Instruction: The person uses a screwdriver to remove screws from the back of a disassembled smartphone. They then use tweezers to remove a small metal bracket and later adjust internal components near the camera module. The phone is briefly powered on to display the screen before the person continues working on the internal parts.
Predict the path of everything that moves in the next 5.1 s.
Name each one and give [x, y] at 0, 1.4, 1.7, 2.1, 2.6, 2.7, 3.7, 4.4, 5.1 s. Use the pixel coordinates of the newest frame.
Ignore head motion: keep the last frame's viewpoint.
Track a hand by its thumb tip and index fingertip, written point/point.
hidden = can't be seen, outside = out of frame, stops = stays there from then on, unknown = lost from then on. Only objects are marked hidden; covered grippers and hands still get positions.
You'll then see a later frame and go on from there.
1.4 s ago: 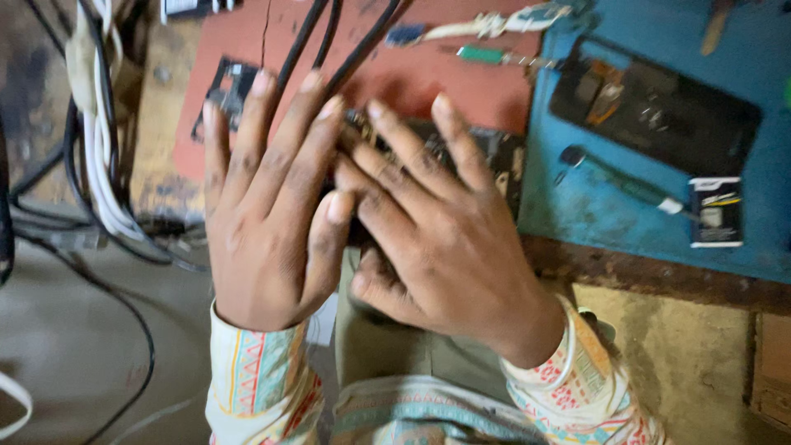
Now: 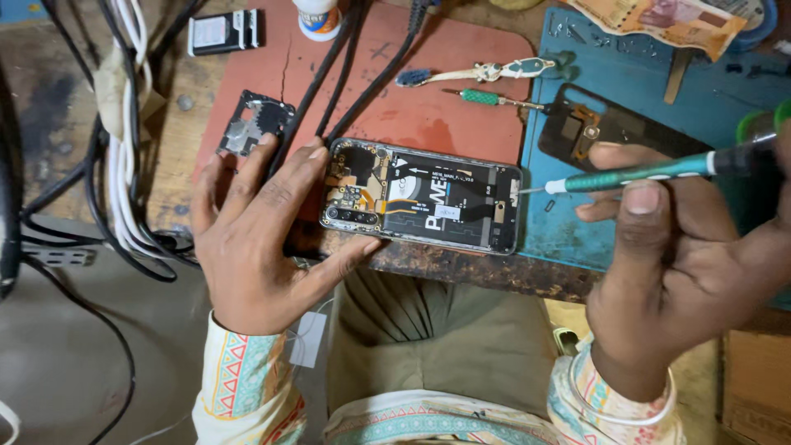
teal precision screwdriver with white dots and black cap: [649, 173] [578, 169] [578, 167] [585, 163] [584, 159] [587, 170] [590, 168] [622, 140] [624, 142]
right hand: [640, 224]/[737, 169] [619, 191]/[711, 130] [619, 179]/[707, 118] [614, 175]/[698, 114] [614, 175]/[690, 116] [614, 175]/[690, 116] [610, 171]/[673, 116] [616, 163]/[674, 114] [616, 165]/[665, 119]

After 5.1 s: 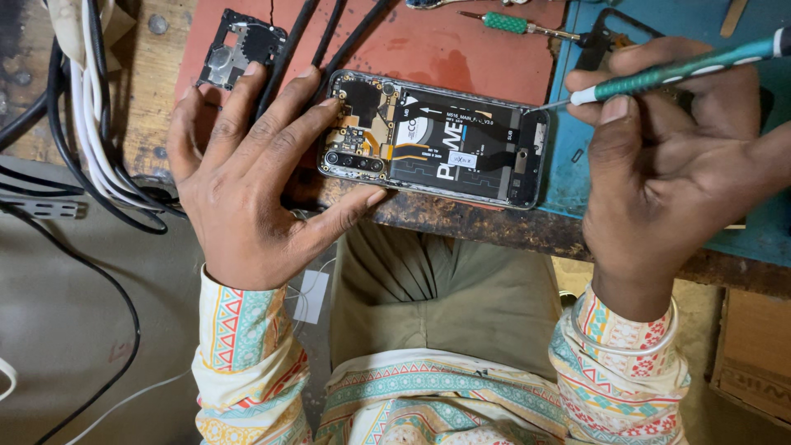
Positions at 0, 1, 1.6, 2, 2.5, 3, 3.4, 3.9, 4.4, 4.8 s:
teal precision screwdriver with white dots and black cap: [682, 72] [681, 50] [644, 42] [654, 44] [656, 51] [673, 47] [776, 48] [778, 55] [685, 85] [677, 99]
right hand: [660, 106]/[731, 47] [657, 89]/[709, 34] [648, 85]/[690, 38] [647, 85]/[684, 40] [641, 88]/[669, 47] [633, 80]/[656, 42] outside/[778, 59] outside/[734, 103] [641, 115]/[658, 103] [628, 138]/[695, 95]

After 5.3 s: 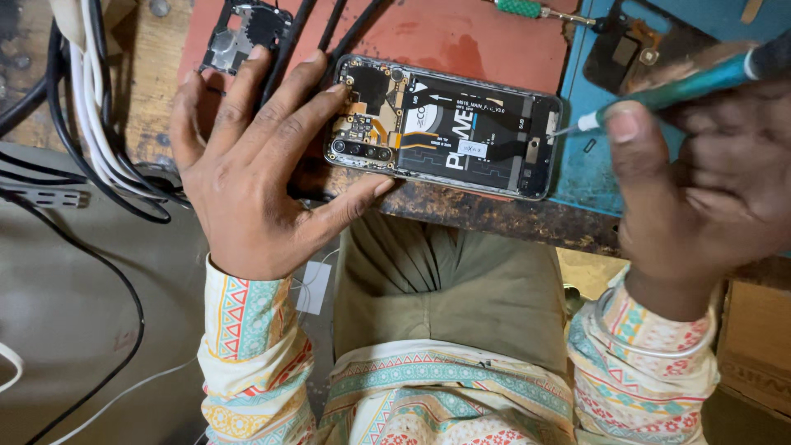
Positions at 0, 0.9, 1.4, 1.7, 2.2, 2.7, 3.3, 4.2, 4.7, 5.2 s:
teal precision screwdriver with white dots and black cap: [680, 90] [687, 84] [690, 92] [683, 94] [690, 95] [734, 70] [770, 43] [704, 117] [674, 129] [683, 128]
right hand: [637, 113]/[674, 85] [624, 107]/[694, 71] [627, 107]/[696, 86] [621, 115]/[680, 87] [618, 111]/[662, 89] [714, 112]/[705, 88] [787, 100]/[734, 74] [651, 156]/[714, 125] [635, 150]/[701, 121] [621, 148]/[687, 123]

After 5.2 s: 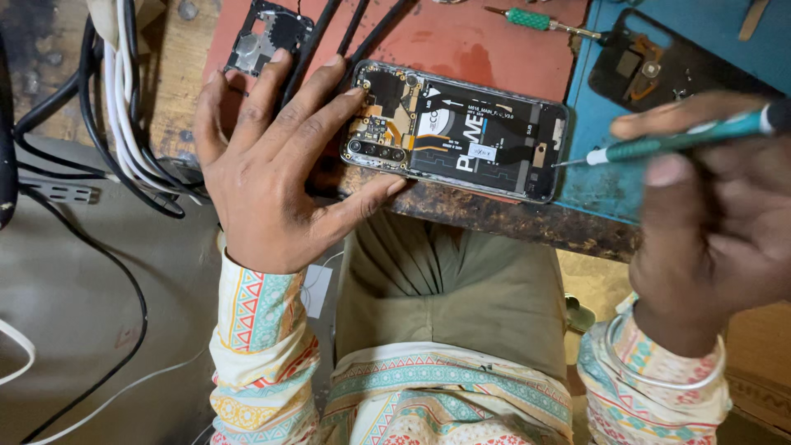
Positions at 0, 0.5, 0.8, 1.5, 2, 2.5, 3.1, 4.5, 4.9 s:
teal precision screwdriver with white dots and black cap: [684, 138] [679, 123] [675, 120] [676, 112] [679, 116] [767, 64] [784, 47] [671, 169] [659, 162]
right hand: [624, 156]/[688, 134] [614, 146]/[688, 116] [617, 151]/[646, 139] [610, 132]/[707, 88] [601, 150]/[698, 104] [756, 107]/[738, 92] [782, 84]/[730, 83] [619, 198]/[733, 172] [612, 191]/[738, 160]

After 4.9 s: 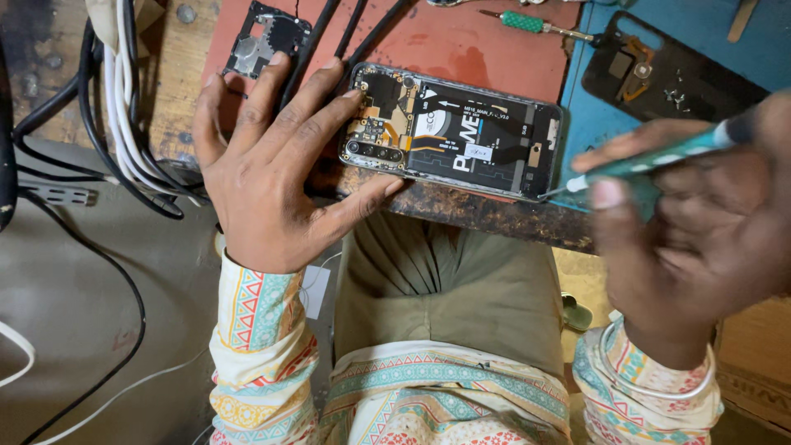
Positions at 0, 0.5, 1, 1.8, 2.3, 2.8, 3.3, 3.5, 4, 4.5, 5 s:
teal precision screwdriver with white dots and black cap: [651, 161] [655, 163] [657, 163] [648, 174] [770, 53] [790, 46] [668, 157] [664, 162] [625, 171] [615, 172] [624, 173]
right hand: [606, 190]/[727, 159] [607, 188]/[749, 153] [600, 191]/[750, 155] [588, 193]/[730, 129] [757, 86]/[737, 74] [778, 77]/[760, 55] [610, 190]/[783, 144] [616, 193]/outside [613, 193]/outside [611, 196]/outside [613, 198]/[764, 160]

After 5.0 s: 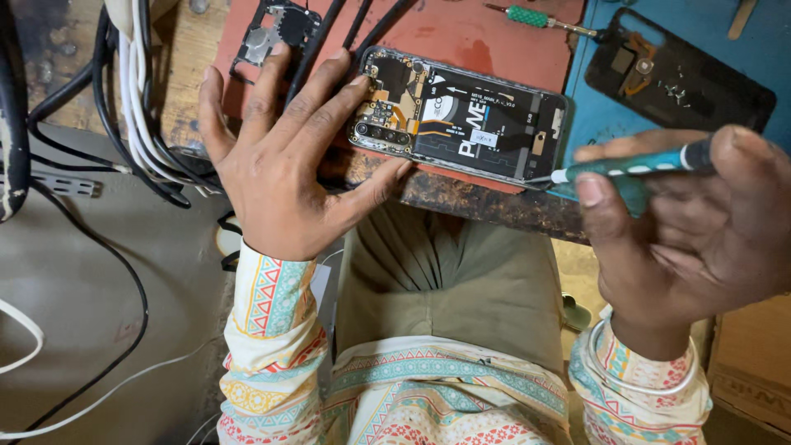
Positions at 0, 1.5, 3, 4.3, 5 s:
teal precision screwdriver with white dots and black cap: [625, 166] [626, 137] [636, 146] [584, 223] [648, 145]
right hand: [614, 191]/[762, 150] [598, 169]/[707, 132] [616, 180]/[674, 178] [537, 173]/[589, 191] [617, 127]/[666, 134]

